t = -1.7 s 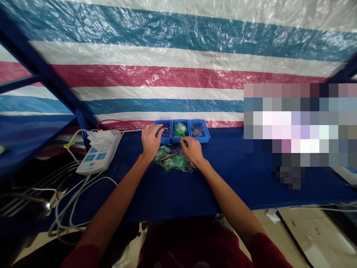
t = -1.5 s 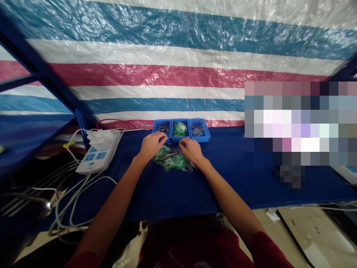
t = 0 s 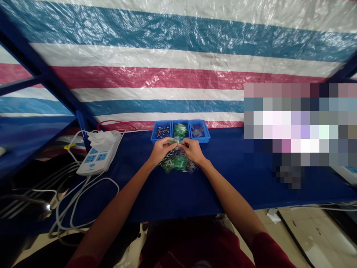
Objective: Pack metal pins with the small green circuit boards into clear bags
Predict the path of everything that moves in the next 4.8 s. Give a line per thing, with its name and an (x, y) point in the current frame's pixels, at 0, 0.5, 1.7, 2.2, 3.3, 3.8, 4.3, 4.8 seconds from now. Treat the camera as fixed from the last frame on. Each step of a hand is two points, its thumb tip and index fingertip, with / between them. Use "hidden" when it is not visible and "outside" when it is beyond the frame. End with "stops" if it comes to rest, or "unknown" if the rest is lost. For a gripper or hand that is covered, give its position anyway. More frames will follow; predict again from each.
green circuit board in a clear bag: (175, 141) (174, 142) (175, 143) (174, 144) (176, 143) (175, 142) (176, 139) (181, 129)
left hand: (178, 145)/(175, 142) (175, 141)/(172, 139) (176, 143)/(174, 148) (172, 138)/(173, 148) (178, 144)/(175, 144) (175, 142)/(173, 142) (174, 141)/(172, 147) (182, 135)/(176, 134)
right hand: (177, 143)/(182, 150) (178, 145)/(175, 139) (180, 143)/(177, 141) (181, 143)/(177, 144) (181, 141)/(179, 140) (179, 142)/(179, 143) (180, 141)/(181, 149) (185, 137)/(185, 146)

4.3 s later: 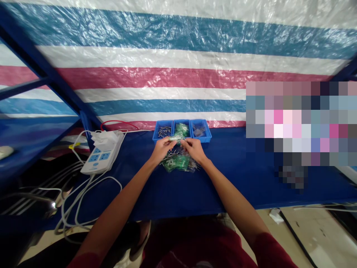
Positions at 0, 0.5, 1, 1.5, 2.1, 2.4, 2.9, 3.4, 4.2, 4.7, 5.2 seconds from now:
green circuit board in a clear bag: (177, 138) (182, 128) (181, 128) (181, 128) (181, 128) (181, 128) (181, 128) (181, 128) hidden hidden hidden
left hand: (175, 140)/(173, 146) (183, 134)/(177, 133) (172, 138)/(170, 144) (174, 142)/(171, 147) (175, 144)/(176, 140) (175, 143)/(175, 144) (173, 141)/(173, 144) (173, 139)/(171, 142) (175, 143)/(173, 140) (173, 139)/(171, 141) (173, 141)/(176, 140)
right hand: (180, 140)/(182, 149) (186, 136)/(186, 145) (188, 145)/(186, 144) (187, 145)/(187, 145) (183, 144)/(183, 145) (179, 143)/(179, 143) (178, 143)/(177, 142) (179, 141)/(180, 148) (178, 143)/(177, 144) (182, 139)/(181, 143) (183, 138)/(181, 142)

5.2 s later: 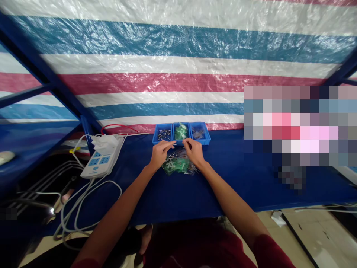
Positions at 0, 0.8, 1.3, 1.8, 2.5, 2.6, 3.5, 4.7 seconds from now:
small bunch of metal pins: (173, 144) (175, 144) (175, 143) (174, 144) (165, 135) (157, 131) hidden hidden
left hand: (173, 144)/(176, 143) (173, 144)/(173, 149) (174, 143)/(173, 144) (174, 145)/(177, 145) (163, 135)/(166, 139) (156, 130)/(160, 132) (169, 141)/(172, 142) (174, 146)/(176, 144)
right hand: (183, 141)/(181, 144) (179, 144)/(178, 146) (179, 144)/(179, 151) (184, 140)/(182, 147) (182, 141)/(183, 152) (183, 140)/(184, 151) (178, 151)/(177, 150) (181, 149)/(179, 149)

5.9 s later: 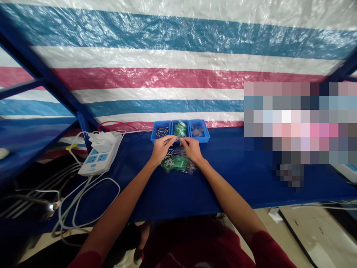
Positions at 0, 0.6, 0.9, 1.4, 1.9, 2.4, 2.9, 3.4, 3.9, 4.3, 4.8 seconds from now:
small bunch of metal pins: (178, 139) (172, 141) (174, 141) (174, 142) (164, 133) hidden hidden hidden hidden hidden hidden
small bunch of metal pins: hidden hidden hidden hidden hidden hidden hidden (179, 145) (177, 143) (170, 139) (172, 143)
left hand: (175, 138)/(177, 138) (170, 141)/(176, 140) (172, 142)/(175, 138) (174, 143)/(176, 142) (165, 136)/(166, 132) (174, 145)/(177, 142) (173, 144)/(177, 142) (176, 146)/(176, 145) (175, 144)/(174, 146) (169, 139)/(167, 145) (173, 142)/(173, 144)
right hand: (181, 138)/(181, 146) (184, 136)/(183, 145) (179, 140)/(178, 143) (178, 141)/(177, 146) (192, 138)/(189, 139) (194, 142)/(191, 142) (193, 145)/(192, 145) (182, 145)/(181, 145) (179, 141)/(179, 148) (180, 140)/(179, 145) (182, 139)/(180, 144)

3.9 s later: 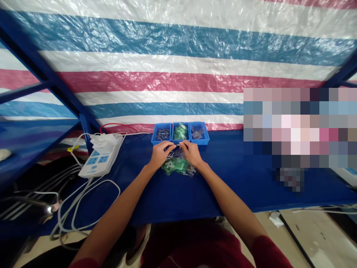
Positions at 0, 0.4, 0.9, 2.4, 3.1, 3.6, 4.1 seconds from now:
small bunch of metal pins: (178, 145) (171, 141) (173, 145) (175, 143) (175, 146) (173, 140) (174, 145)
left hand: (176, 145)/(175, 148) (170, 141)/(168, 147) (174, 144)/(174, 145) (175, 145)/(178, 144) (175, 146)/(174, 144) (170, 141)/(167, 144) (176, 146)/(176, 141)

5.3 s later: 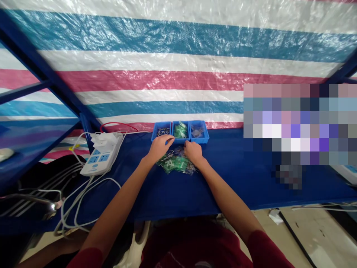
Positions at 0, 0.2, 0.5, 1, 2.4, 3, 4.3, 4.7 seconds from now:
small bunch of metal pins: hidden hidden (179, 145) (177, 142) (170, 142) (173, 144) (162, 135) hidden
left hand: (174, 140)/(176, 140) (173, 140)/(175, 141) (175, 145)/(177, 143) (174, 143)/(175, 145) (172, 141)/(172, 142) (174, 142)/(175, 137) (161, 136)/(161, 135) (170, 140)/(170, 139)
right hand: (185, 147)/(186, 147) (185, 147)/(185, 145) (180, 146)/(181, 145) (179, 142)/(179, 147) (184, 139)/(182, 143) (177, 144)/(176, 147) (184, 138)/(181, 142) (184, 139)/(181, 143)

